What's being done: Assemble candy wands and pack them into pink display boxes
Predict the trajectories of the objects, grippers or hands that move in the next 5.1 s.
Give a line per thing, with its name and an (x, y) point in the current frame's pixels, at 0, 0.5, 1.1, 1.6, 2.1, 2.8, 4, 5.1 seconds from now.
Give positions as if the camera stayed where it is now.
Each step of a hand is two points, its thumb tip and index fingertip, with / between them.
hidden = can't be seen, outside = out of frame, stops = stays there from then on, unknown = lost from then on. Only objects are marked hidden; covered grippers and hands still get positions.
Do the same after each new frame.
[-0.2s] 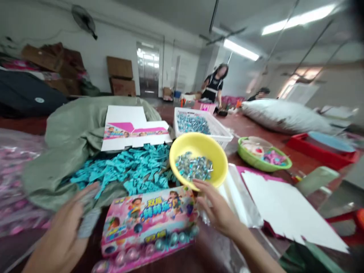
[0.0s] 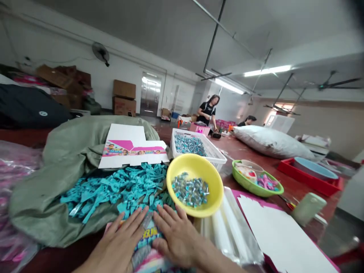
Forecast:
filled pink candy display box: (147, 243) (152, 258) stops
clear plastic bag: hidden hidden (231, 232) hidden outside outside hidden outside
left hand: (131, 244)/(152, 217) (136, 248)/(147, 227) (158, 221)/(169, 201) (291, 238)/(255, 190) (232, 266)/(215, 248) outside/(107, 221) unknown
right hand: (155, 242)/(152, 211) (218, 210)/(219, 196) (230, 207)/(234, 213) unknown

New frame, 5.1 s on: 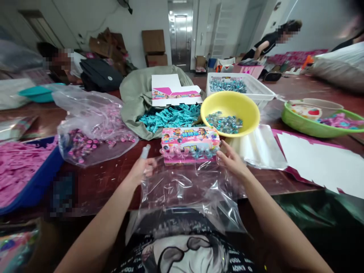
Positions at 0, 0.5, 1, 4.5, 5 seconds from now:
filled pink candy display box: (190, 146) (190, 155) (186, 185) (159, 198) (159, 185)
clear plastic bag: (185, 197) (185, 204) (190, 228) (156, 219) (162, 205)
left hand: (149, 149)/(158, 153) (159, 160)/(159, 182) (149, 232)/(146, 235) (118, 201)/(119, 199) (121, 165)/(120, 176)
right hand: (216, 153)/(219, 141) (213, 178)/(208, 168) (224, 213)/(215, 194) (203, 181)/(192, 175) (192, 152)/(195, 156)

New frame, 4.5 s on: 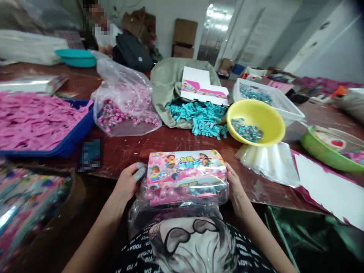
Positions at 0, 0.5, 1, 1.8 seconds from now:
filled pink candy display box: (186, 177) (187, 166) (203, 125) (205, 130)
clear plastic bag: (179, 193) (186, 183) (203, 124) (202, 131)
left hand: (150, 170)/(147, 169) (156, 139)/(150, 149) (171, 104)/(165, 113) (175, 132)/(175, 127)
right hand: (227, 173)/(213, 167) (221, 145)/(221, 151) (253, 121)/(254, 126) (242, 117)/(239, 117)

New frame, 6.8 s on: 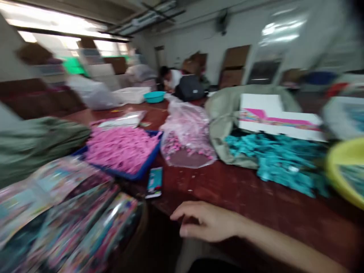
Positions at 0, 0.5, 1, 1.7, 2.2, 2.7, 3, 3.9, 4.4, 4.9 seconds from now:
white and pink folding display box: (276, 119) (276, 119) (276, 109) (314, 60) (296, 100) (292, 168) (281, 181) (275, 175) (272, 173) (265, 173)
right hand: (180, 237)/(168, 223) outside outside outside outside (310, 98)/(313, 84) (281, 125)/(282, 120) (290, 138)/(286, 127) (296, 133)/(290, 127) (283, 139)/(283, 130)

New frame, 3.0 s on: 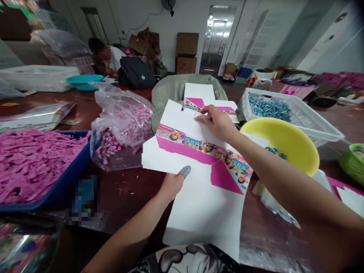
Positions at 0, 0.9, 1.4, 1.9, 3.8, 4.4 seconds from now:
white and pink folding display box: (199, 171) (194, 166) (193, 165) (189, 166) (192, 182) (190, 196)
left hand: (192, 168)/(190, 162) (188, 168)/(188, 163) (185, 165)/(184, 160) (184, 166)/(184, 163) (171, 172)/(173, 160) (147, 202)/(145, 203)
right hand: (198, 117)/(201, 112) (203, 130)/(200, 119) (205, 125)/(203, 119) (200, 131)/(201, 122) unknown

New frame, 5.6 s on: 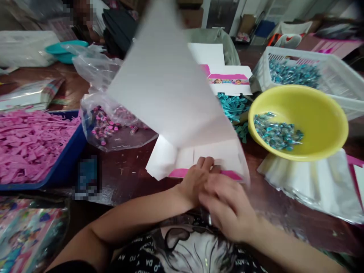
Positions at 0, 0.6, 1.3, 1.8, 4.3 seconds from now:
white and pink folding display box: (185, 136) (202, 153) (205, 150) (202, 142) (211, 135)
pink and white cardboard insert: (359, 183) (359, 183) (359, 183) (359, 183) outside
left hand: (215, 178)/(219, 175) (187, 175)/(189, 174) (183, 185)/(188, 180) unknown
right hand: (211, 200)/(198, 192) (203, 178)/(208, 176) (215, 181)/(215, 171) (229, 162)/(220, 163) outside

